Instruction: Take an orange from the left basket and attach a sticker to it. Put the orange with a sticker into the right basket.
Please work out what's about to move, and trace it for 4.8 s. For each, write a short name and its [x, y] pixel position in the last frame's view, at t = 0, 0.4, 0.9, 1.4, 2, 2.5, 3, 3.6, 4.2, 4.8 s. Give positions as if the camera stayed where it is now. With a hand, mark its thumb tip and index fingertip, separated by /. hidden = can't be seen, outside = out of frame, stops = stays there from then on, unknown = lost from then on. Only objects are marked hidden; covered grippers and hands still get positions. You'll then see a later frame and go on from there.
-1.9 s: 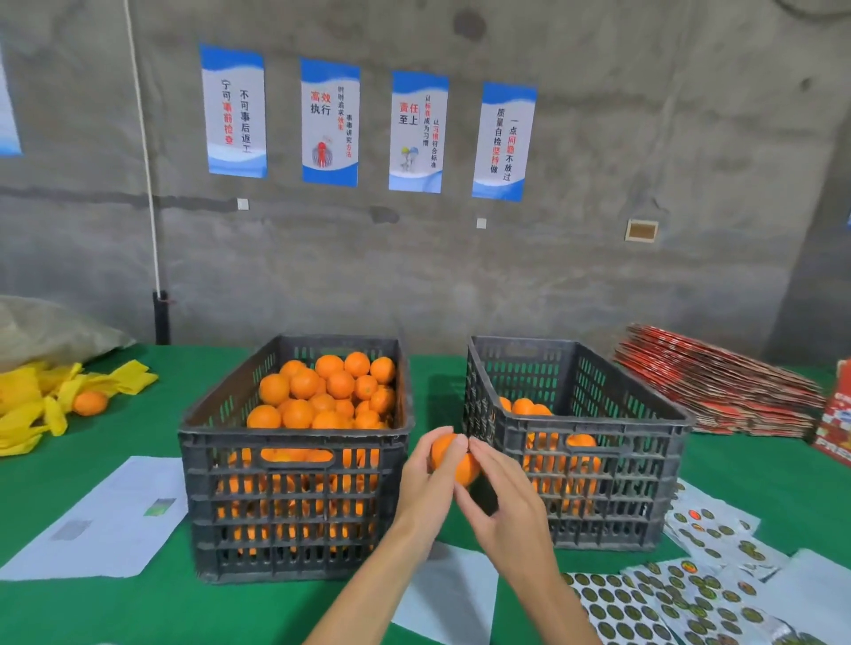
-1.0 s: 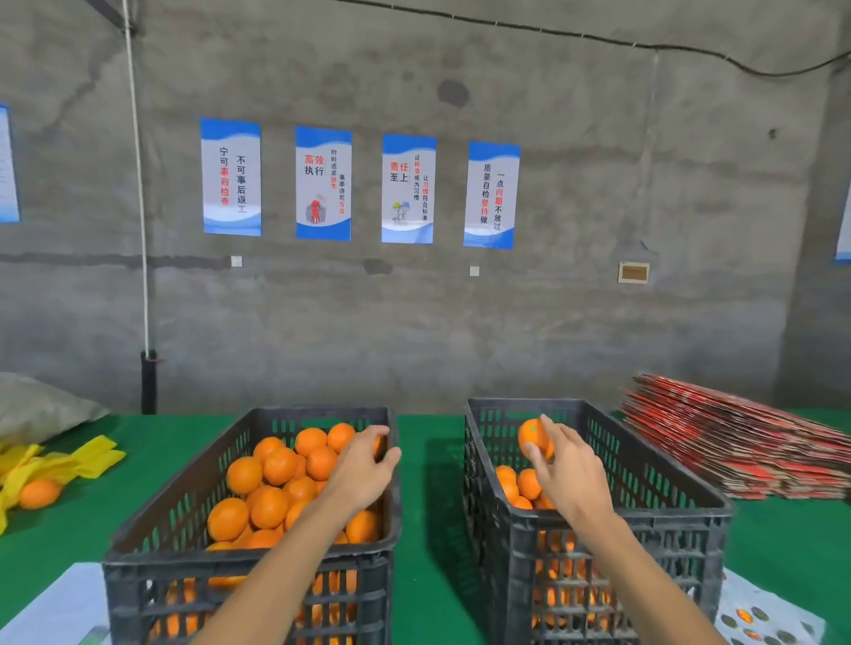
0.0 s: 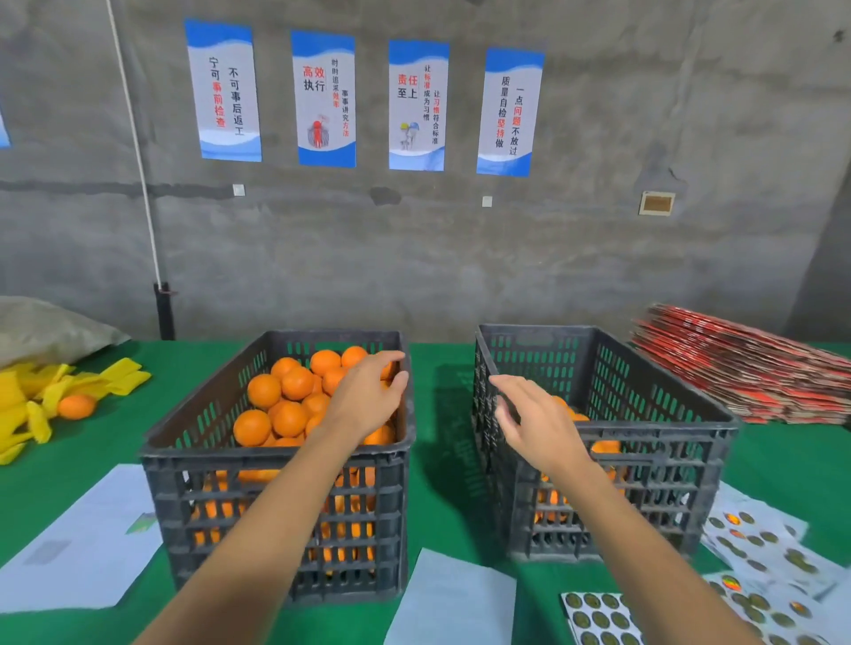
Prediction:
blank white backing sheet: [455, 605] [455, 605] [451, 594] [508, 537] [804, 643] outside [742, 601] stops
partly used sticker sheet: [758, 612] [758, 612] [758, 612] [758, 612] [758, 612] [751, 628] [678, 589] [457, 623] [448, 632] [451, 610]
left hand: [401, 372]/[401, 353] [456, 555]/[468, 533] outside/[424, 609] [514, 598]/[514, 570] outside/[800, 614] outside/[766, 627] [651, 589]/[678, 573] [405, 639]/[427, 625] outside [390, 399]/[400, 385]
right hand: [503, 405]/[494, 381] [469, 551]/[476, 511] [468, 637]/[498, 599] [553, 587]/[549, 564] outside outside [774, 615]/[765, 602] [492, 600]/[480, 583] [454, 573]/[454, 577] [450, 441]/[444, 436]

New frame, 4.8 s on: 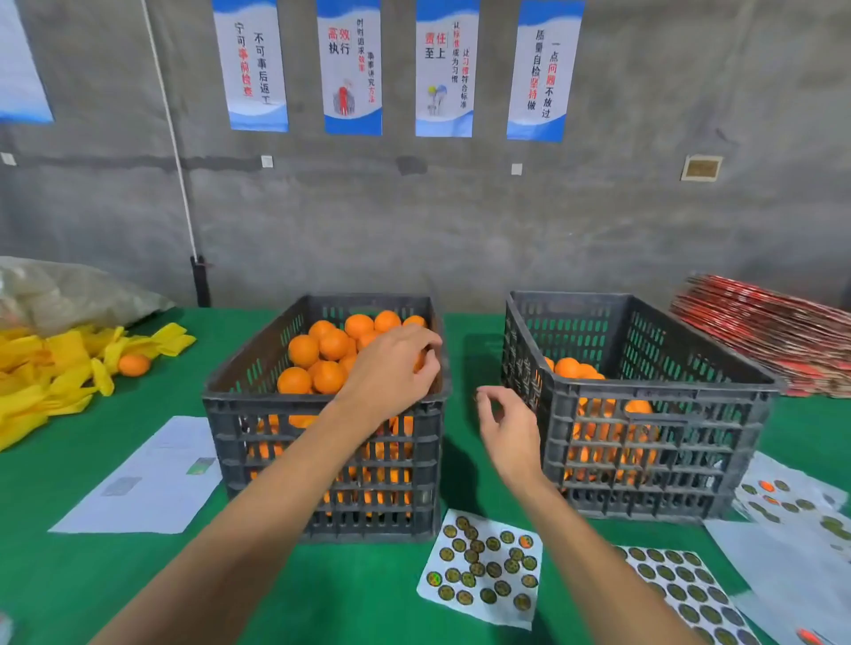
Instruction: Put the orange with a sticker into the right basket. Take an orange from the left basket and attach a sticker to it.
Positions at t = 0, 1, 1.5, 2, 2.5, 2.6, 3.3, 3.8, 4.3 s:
orange: hidden [359, 387] [404, 313] [431, 310] [506, 315] [534, 318] hidden hidden hidden
small round sticker: hidden hidden [432, 296] [442, 296] [511, 306] [532, 309] hidden hidden hidden
left hand: [429, 352]/[438, 340] [368, 387]/[363, 364] [408, 304]/[398, 287] [441, 298]/[429, 284] [508, 302]/[516, 309] [513, 304]/[517, 308] [399, 398]/[400, 391] [391, 433]/[403, 423] [431, 366]/[419, 344]
right hand: [484, 396]/[478, 392] [418, 318]/[405, 310] [455, 308]/[431, 298] [464, 299]/[436, 293] [521, 305]/[523, 298] [543, 306]/[550, 298] [542, 373]/[536, 360] [476, 441]/[470, 427] [465, 500]/[466, 495]

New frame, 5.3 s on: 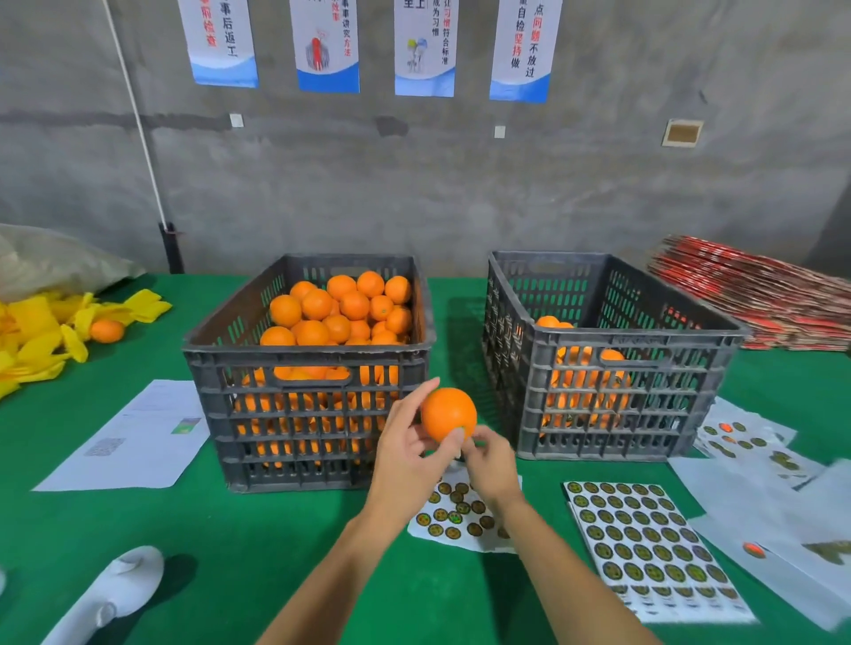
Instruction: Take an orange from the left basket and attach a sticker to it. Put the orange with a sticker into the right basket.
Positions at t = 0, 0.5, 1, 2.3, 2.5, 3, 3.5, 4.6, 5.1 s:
orange: [448, 415] [468, 367] [467, 347] [552, 316] hidden hidden hidden hidden hidden
orange: hidden hidden hidden hidden hidden hidden hidden [399, 265] [415, 276]
small round sticker: hidden [484, 340] [486, 317] hidden hidden hidden hidden hidden hidden
left hand: [461, 431]/[438, 382] [461, 347]/[461, 335] [477, 325]/[467, 316] [358, 291]/[345, 288] [355, 305]/[342, 296] [335, 321]/[332, 286] [324, 316]/[316, 284] [413, 246]/[402, 230] [427, 263]/[419, 244]
right hand: [461, 435]/[455, 443] [519, 320]/[478, 340] [517, 304]/[486, 314] [561, 279]/[596, 243] [514, 274]/[541, 244] [389, 295]/[409, 244] [390, 302]/[401, 247] [452, 253]/[410, 252] [433, 261]/[440, 246]

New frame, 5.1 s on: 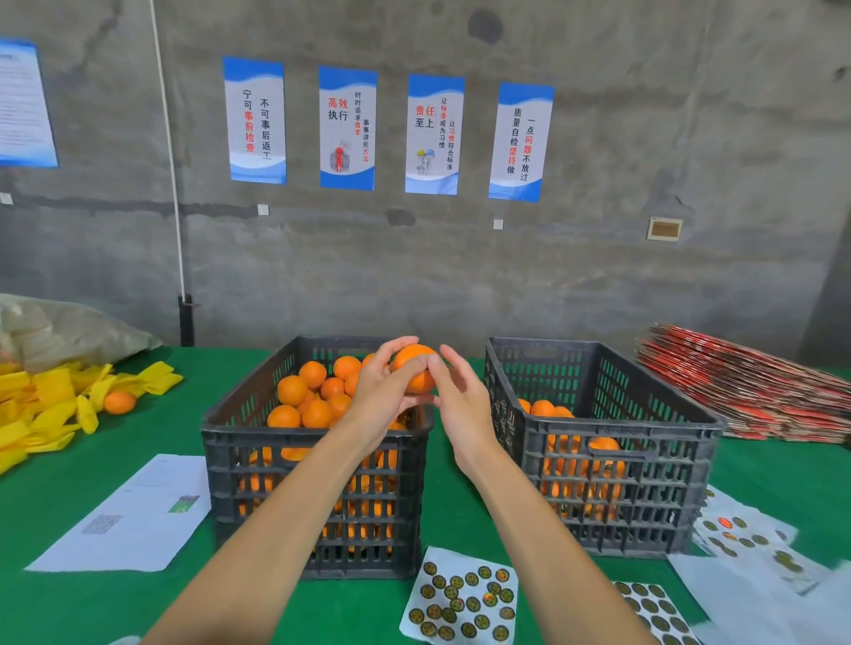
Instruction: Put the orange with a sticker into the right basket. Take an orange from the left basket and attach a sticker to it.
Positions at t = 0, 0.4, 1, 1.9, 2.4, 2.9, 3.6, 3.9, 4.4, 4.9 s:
orange: [415, 368] [463, 376] [559, 387] hidden hidden hidden hidden hidden hidden hidden
orange: hidden hidden hidden hidden hidden [307, 393] [426, 365] [442, 420] [418, 494] [419, 492]
left hand: [425, 357]/[419, 340] [450, 357]/[464, 352] [430, 363]/[425, 365] [311, 429]/[299, 395] [286, 422]/[280, 385] [314, 398]/[304, 369] [445, 374]/[418, 345] [463, 436]/[432, 395] [436, 505]/[409, 467] [435, 504]/[409, 467]
right hand: [431, 357]/[437, 342] [470, 362]/[467, 350] [552, 388]/[558, 369] [416, 390]/[414, 366] [417, 398]/[412, 369] [417, 396]/[417, 372] [454, 439]/[454, 421] [456, 498]/[449, 491] [429, 571]/[434, 570] [425, 569]/[431, 576]

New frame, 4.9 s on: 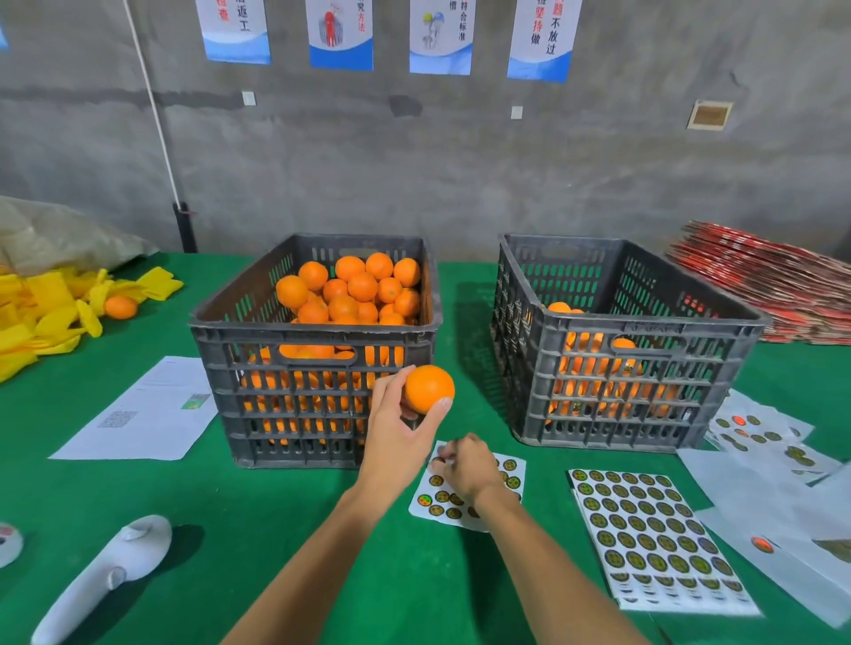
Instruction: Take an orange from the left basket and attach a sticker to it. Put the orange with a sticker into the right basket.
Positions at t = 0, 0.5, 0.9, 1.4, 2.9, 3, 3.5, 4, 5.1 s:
orange: [428, 390] [430, 388] [431, 388] [428, 384] [590, 283] [581, 305] hidden hidden hidden
orange: hidden hidden hidden hidden hidden hidden hidden [346, 335] [431, 302]
small round sticker: hidden hidden [460, 393] [447, 367] hidden hidden hidden hidden hidden
left hand: [445, 401]/[418, 364] [446, 399]/[417, 364] [448, 395]/[417, 363] [445, 388]/[417, 362] [391, 284]/[378, 281] [390, 284]/[375, 280] [347, 324]/[334, 297] [361, 338]/[362, 316] [443, 295]/[428, 282]
right hand: [434, 460]/[440, 466] [445, 451]/[448, 466] [463, 394]/[457, 403] [456, 372]/[450, 366] [584, 271]/[599, 252] [580, 267]/[595, 249] [398, 266]/[404, 240] [384, 276]/[390, 235] [468, 423]/[464, 419]

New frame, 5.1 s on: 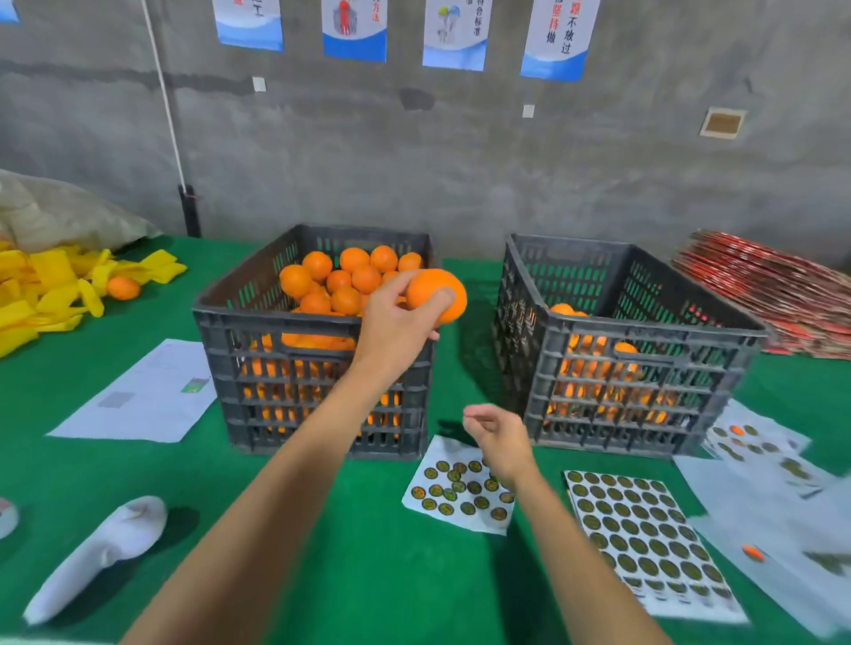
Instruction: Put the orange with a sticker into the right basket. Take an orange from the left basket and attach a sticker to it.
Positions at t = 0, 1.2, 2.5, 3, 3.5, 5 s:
orange: [436, 297] [439, 426] hidden hidden hidden hidden
left hand: [449, 290]/[434, 277] [443, 417]/[443, 419] [347, 308]/[339, 290] unknown
right hand: [466, 420]/[463, 415] [466, 403]/[459, 403] [551, 268]/[558, 252] [463, 277]/[464, 264] [466, 301]/[466, 286] [419, 474]/[433, 471]

